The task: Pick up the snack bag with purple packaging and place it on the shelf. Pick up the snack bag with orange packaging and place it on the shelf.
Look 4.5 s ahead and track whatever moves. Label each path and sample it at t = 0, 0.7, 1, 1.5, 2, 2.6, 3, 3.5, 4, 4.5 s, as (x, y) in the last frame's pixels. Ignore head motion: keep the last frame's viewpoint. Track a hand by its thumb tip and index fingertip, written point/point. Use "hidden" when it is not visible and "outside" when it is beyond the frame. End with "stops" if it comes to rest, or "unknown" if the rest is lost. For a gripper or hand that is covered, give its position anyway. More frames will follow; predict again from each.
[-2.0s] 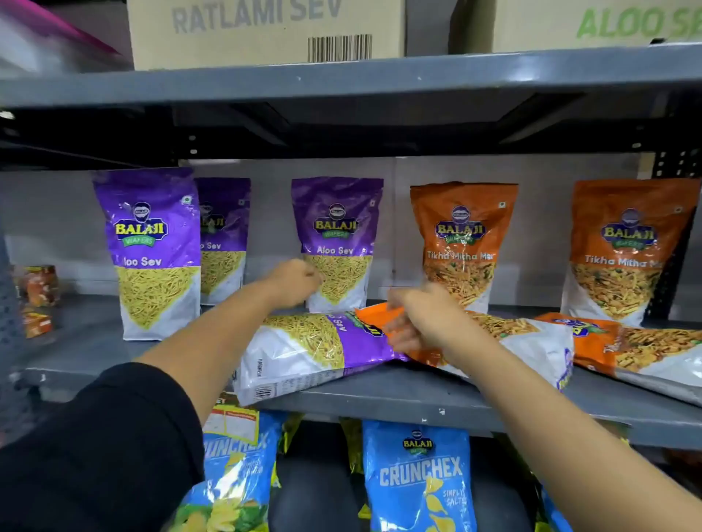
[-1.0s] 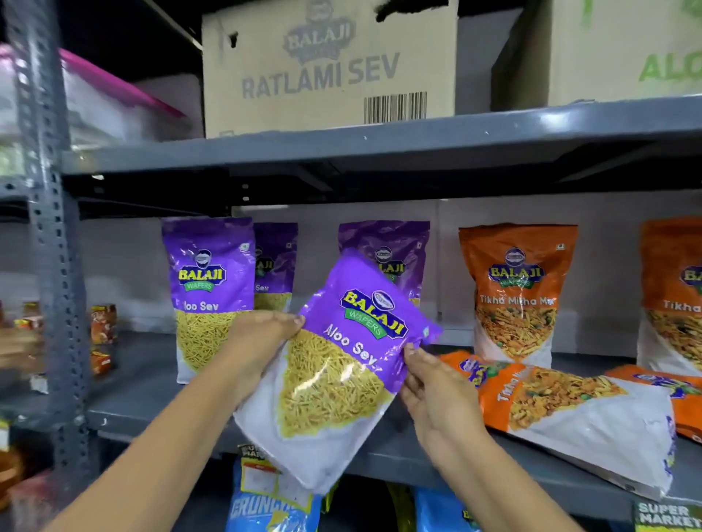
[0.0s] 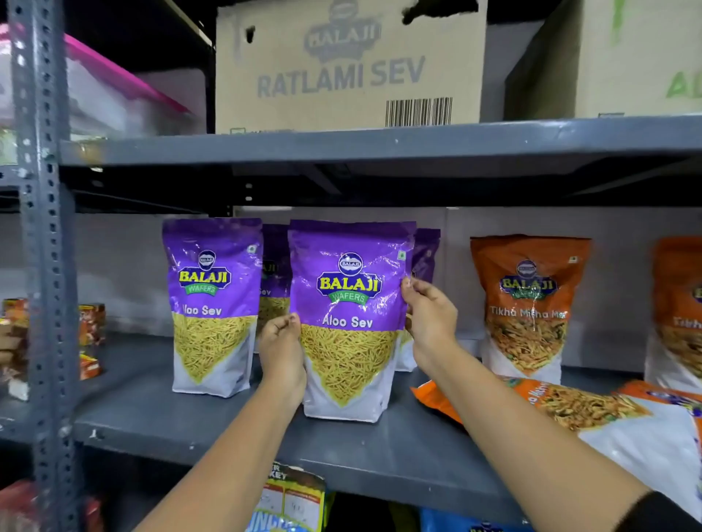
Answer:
purple Aloo Sev snack bag: (349, 320) (334, 320) stops
orange Tikha Mitha Mix snack bag: (576, 417) (557, 427) (557, 423) (544, 347) (529, 328) (535, 333) stops
orange Tikha Mitha Mix snack bag: (669, 397) (669, 397) (669, 397) (669, 397) (669, 397) (669, 397) (669, 397) outside outside outside
left hand: (295, 319)/(298, 317) (449, 413)/(449, 412) (480, 401)/(487, 400) (473, 291)/(486, 294) (458, 274)/(470, 281) (519, 302)/(494, 276) (645, 408)/(605, 405) outside outside outside
right hand: (401, 285)/(402, 282) (561, 387)/(564, 396) (574, 389)/(570, 398) (603, 340)/(591, 342) (593, 332)/(578, 334) (649, 342)/(637, 341) outside outside outside outside

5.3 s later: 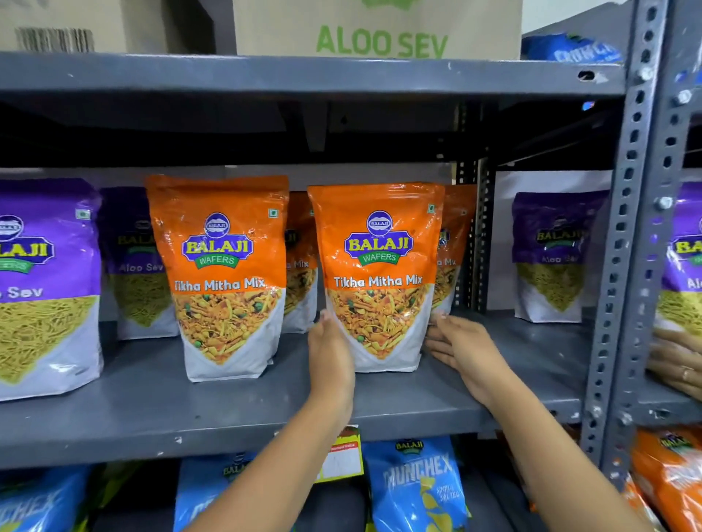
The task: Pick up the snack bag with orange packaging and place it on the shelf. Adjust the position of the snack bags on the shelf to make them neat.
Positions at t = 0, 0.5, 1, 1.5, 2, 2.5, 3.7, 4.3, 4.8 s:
purple Aloo Sev snack bag: (42, 291) (42, 291) (42, 291) (42, 291) (42, 291) (42, 291) (42, 291) (42, 291) (100, 287)
orange Tikha Mitha Mix snack bag: (223, 280) (223, 280) (223, 280) (223, 280) (223, 280) (230, 283) (269, 280) stops
orange Tikha Mitha Mix snack bag: (377, 280) (413, 275) (435, 275) (436, 275) (445, 276) (459, 283) stops
left hand: (323, 304)/(340, 303) (389, 305)/(388, 300) (408, 308)/(409, 304) (393, 322)/(410, 327) (398, 322)/(399, 317) (176, 315)/(205, 309) (217, 321)/(236, 323) outside (4, 331)/(56, 326)
right hand: (436, 316)/(420, 321) (462, 316)/(449, 325) (476, 316)/(467, 310) (479, 314)/(479, 310) (492, 318)/(490, 311) (290, 316)/(282, 320) (310, 324)/(298, 320) (79, 348)/(88, 335) (96, 340)/(105, 328)

